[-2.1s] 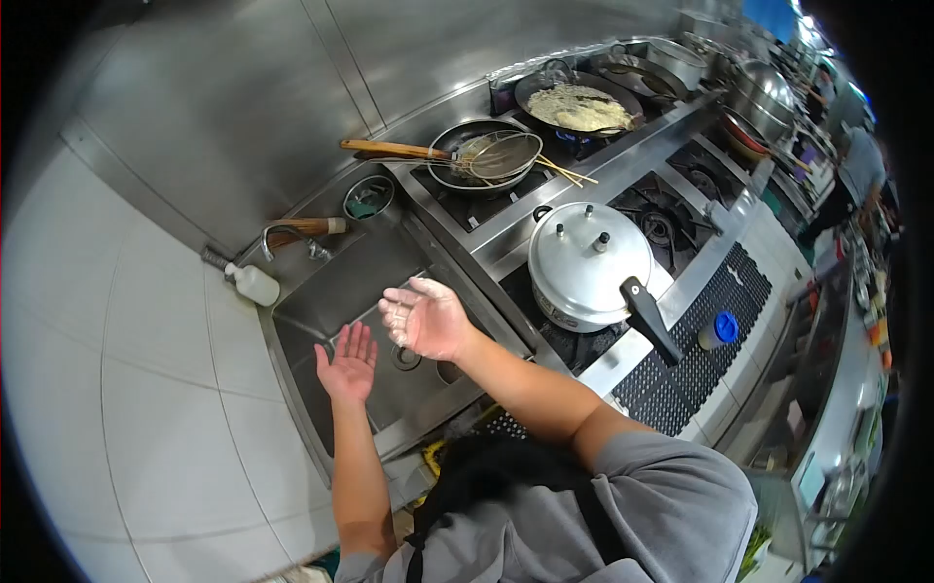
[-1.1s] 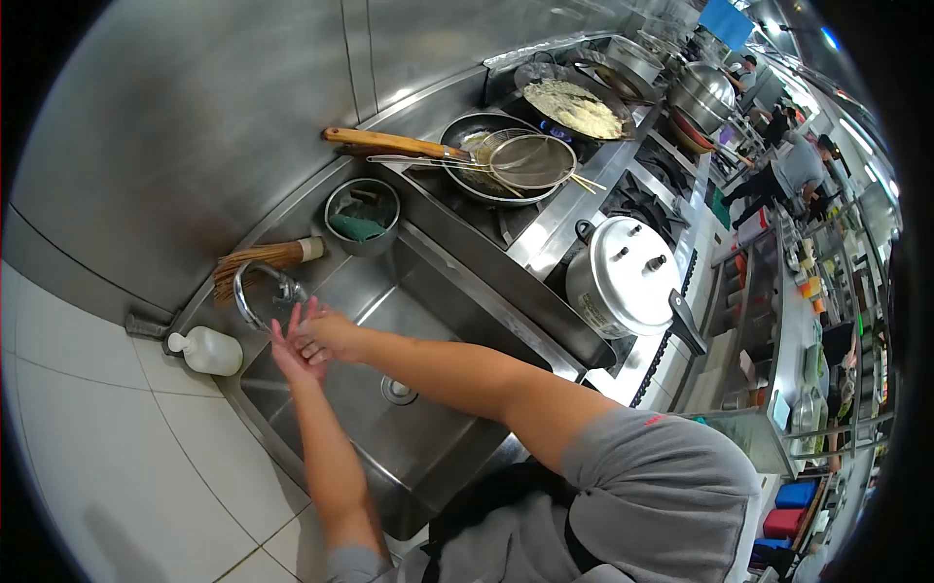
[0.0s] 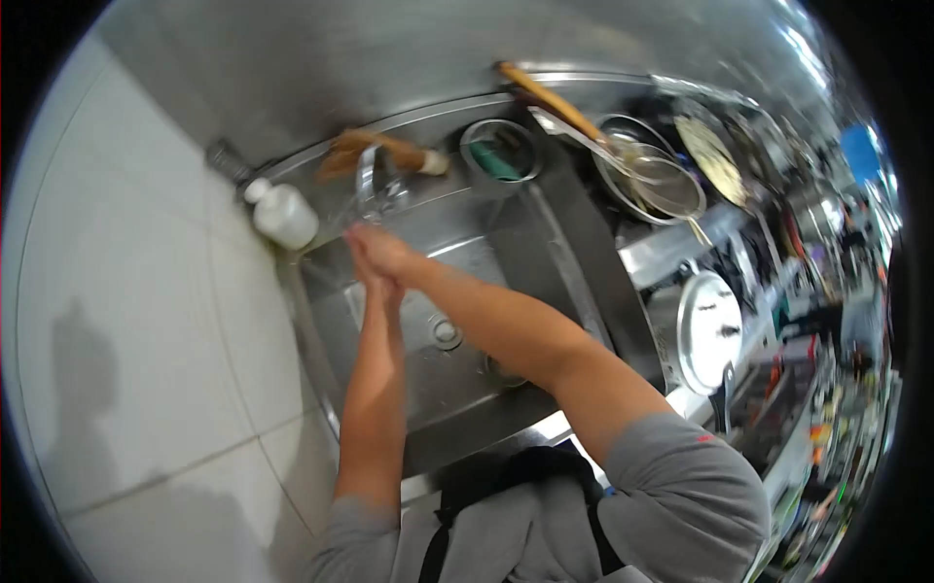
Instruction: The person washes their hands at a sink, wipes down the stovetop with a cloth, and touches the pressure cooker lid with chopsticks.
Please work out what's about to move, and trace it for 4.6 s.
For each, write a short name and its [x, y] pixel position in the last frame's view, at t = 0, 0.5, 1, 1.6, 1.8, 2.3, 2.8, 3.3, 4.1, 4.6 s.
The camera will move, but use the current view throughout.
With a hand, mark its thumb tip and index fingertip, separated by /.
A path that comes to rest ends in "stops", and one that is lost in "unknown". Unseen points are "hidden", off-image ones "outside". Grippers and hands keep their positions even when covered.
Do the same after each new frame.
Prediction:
round metal mesh strainer with wire handle: [664, 187] [664, 187] [664, 187] [652, 155] [630, 156] [572, 267] [539, 458] [822, 418] [853, 270] [789, 181]
left hand: [352, 237]/[370, 222] [376, 216]/[386, 223] [408, 176]/[392, 170] [452, 402]/[440, 393] [457, 448]/[439, 437] [494, 561]/[488, 561] [508, 567]/[504, 567] [532, 576]/[538, 580] [627, 512]/[619, 512] [647, 447]/[642, 449]
right hand: [359, 230]/[352, 229] [381, 248]/[372, 239] [543, 132]/[525, 134] [555, 128]/[544, 131] [489, 281]/[478, 275] [493, 445]/[475, 433] [596, 520]/[591, 520] [781, 520]/[769, 520] [832, 359]/[829, 362] [821, 266]/[820, 273]

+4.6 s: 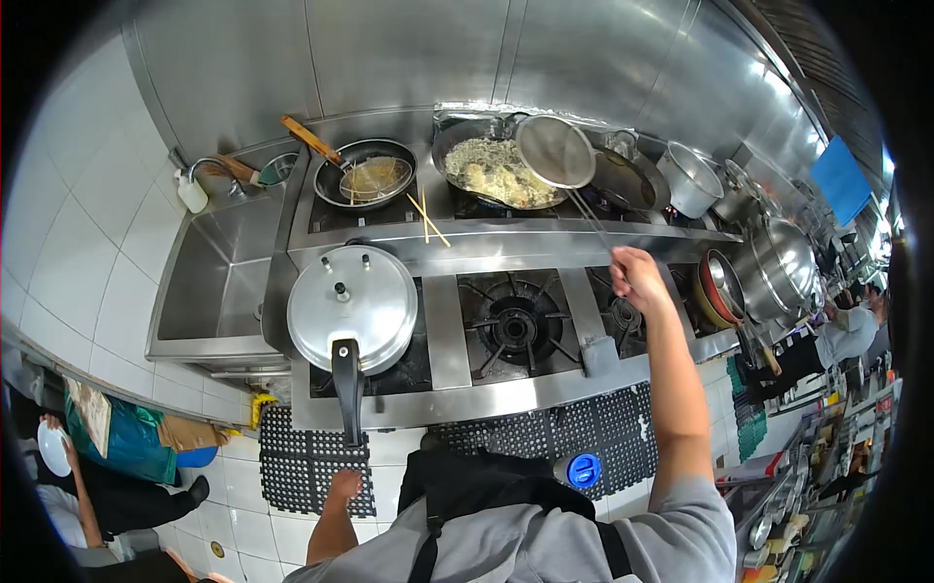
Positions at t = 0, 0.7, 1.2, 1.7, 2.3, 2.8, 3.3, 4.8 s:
round metal mesh strainer with wire handle: [556, 152] [509, 167] stops
left hand: [360, 472]/[360, 475] [444, 558]/[448, 561] [444, 545]/[439, 545] [465, 542]/[463, 544] outside outside outside outside
right hand: [617, 248]/[617, 260] [587, 214]/[578, 227] [578, 405]/[570, 411] [623, 474]/[626, 481] [568, 401]/[571, 404] [560, 403]/[566, 406] [558, 404]/[562, 404] [561, 401]/[570, 402]

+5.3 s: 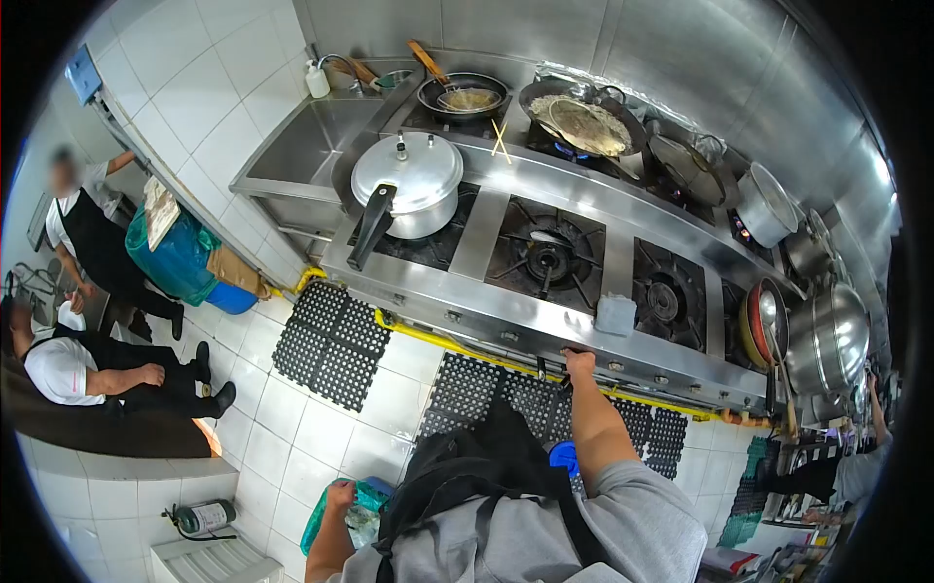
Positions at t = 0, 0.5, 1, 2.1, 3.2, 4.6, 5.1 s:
gray wiping cloth: [616, 315] [616, 315] [616, 315] [622, 243] [469, 256] [529, 303] [528, 305]
metal stove knob: [569, 351] [569, 353] [568, 352] hidden hidden [532, 347] [532, 347]
metal stove knob: [400, 299] [400, 299] [400, 299] hidden hidden [372, 303] [384, 300]
left hand: [354, 481]/[355, 485] [360, 477]/[360, 480] [359, 481]/[360, 486] [405, 444]/[404, 449] [448, 477]/[450, 477] [388, 292]/[400, 301] [403, 295]/[406, 302]
right hand: [565, 351]/[574, 353] [562, 350]/[569, 359] [563, 349]/[568, 353] [626, 255]/[620, 239] [473, 258]/[467, 257] [511, 318]/[505, 308] [508, 318]/[500, 307]

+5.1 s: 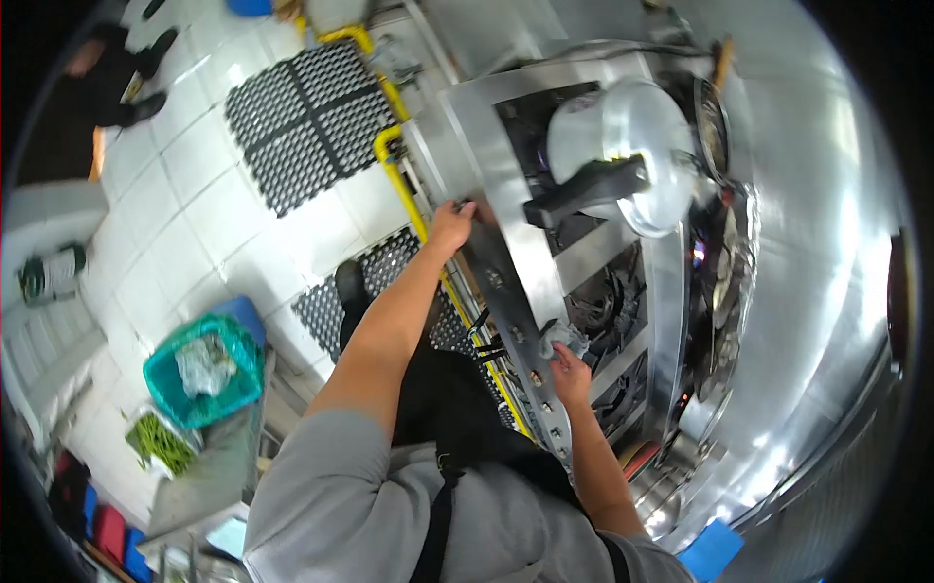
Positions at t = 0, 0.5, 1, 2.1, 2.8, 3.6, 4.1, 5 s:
gray wiping cloth: [562, 341] [559, 348] [566, 317] stops
wooden chopstick: [688, 203] [688, 203] [688, 203] hidden [570, 305] [604, 211] [621, 190] [630, 191]
metal stove knob: [461, 208] [493, 225] hidden hidden hidden hidden hidden hidden
left hand: [471, 205]/[461, 206] [285, 289]/[276, 284] [326, 381]/[315, 387] [311, 409]/[309, 413] [634, 392]/[643, 370] [650, 305]/[637, 303] [407, 279]/[394, 289] [348, 281]/[340, 288]
right hand: [555, 362]/[559, 344] [559, 371]/[568, 349] [590, 305]/[591, 294] [689, 230]/[692, 230] [659, 388]/[662, 383] [655, 322]/[647, 321] [666, 292]/[651, 296] [657, 282]/[641, 290]

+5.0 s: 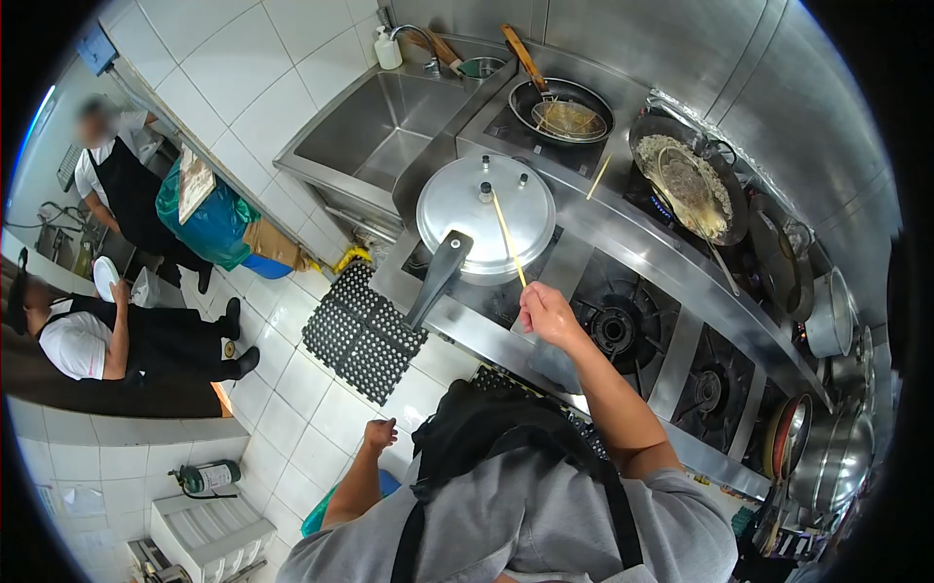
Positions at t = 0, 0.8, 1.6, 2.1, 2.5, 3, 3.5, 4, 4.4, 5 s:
left hand: [395, 418]/[396, 425] [393, 426]/[392, 434] [390, 428]/[391, 435] [390, 428]/[390, 434] [399, 425]/[398, 434] [447, 383]/[439, 384] [466, 409]/[449, 414] [475, 456]/[465, 447] [485, 458]/[475, 449] [468, 429]/[459, 417]
right hand: [527, 291]/[524, 307] [527, 297]/[537, 301] [522, 286]/[526, 305] [533, 272]/[533, 304] [525, 408]/[539, 414] [579, 481]/[575, 490] [538, 532]/[534, 535] [520, 556]/[515, 557] [525, 553]/[520, 554] [533, 546]/[528, 547]

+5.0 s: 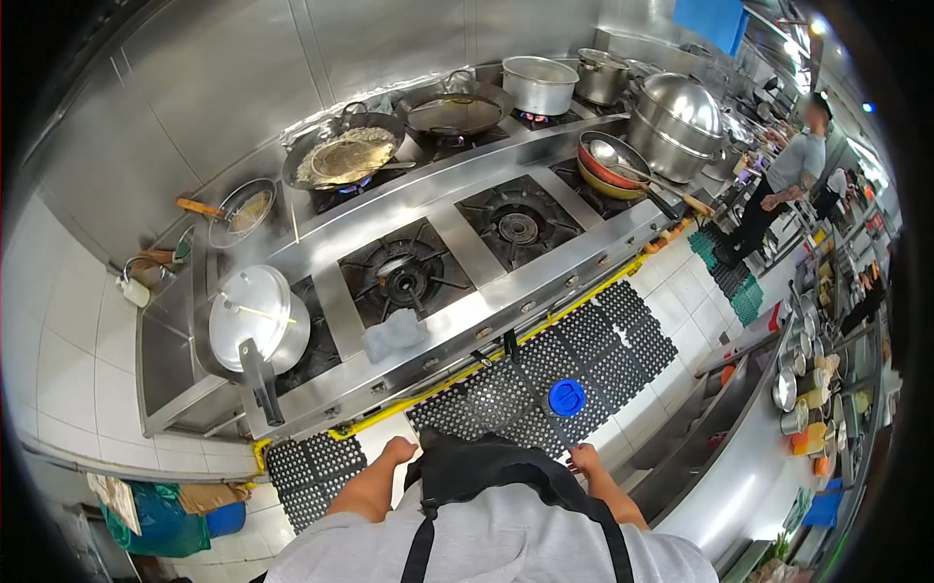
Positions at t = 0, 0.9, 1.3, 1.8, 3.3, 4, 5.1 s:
left hand: [418, 447]/[407, 449] [421, 450]/[412, 456] [432, 450]/[423, 455] [436, 452]/[427, 458] [427, 411]/[418, 425] [497, 414]/[496, 424] outside
right hand: [568, 447]/[569, 452] [563, 463]/[563, 470] [568, 467]/[565, 477] [570, 463]/[572, 467] [551, 350]/[557, 351] [548, 329]/[556, 330] [562, 412]/[555, 407]

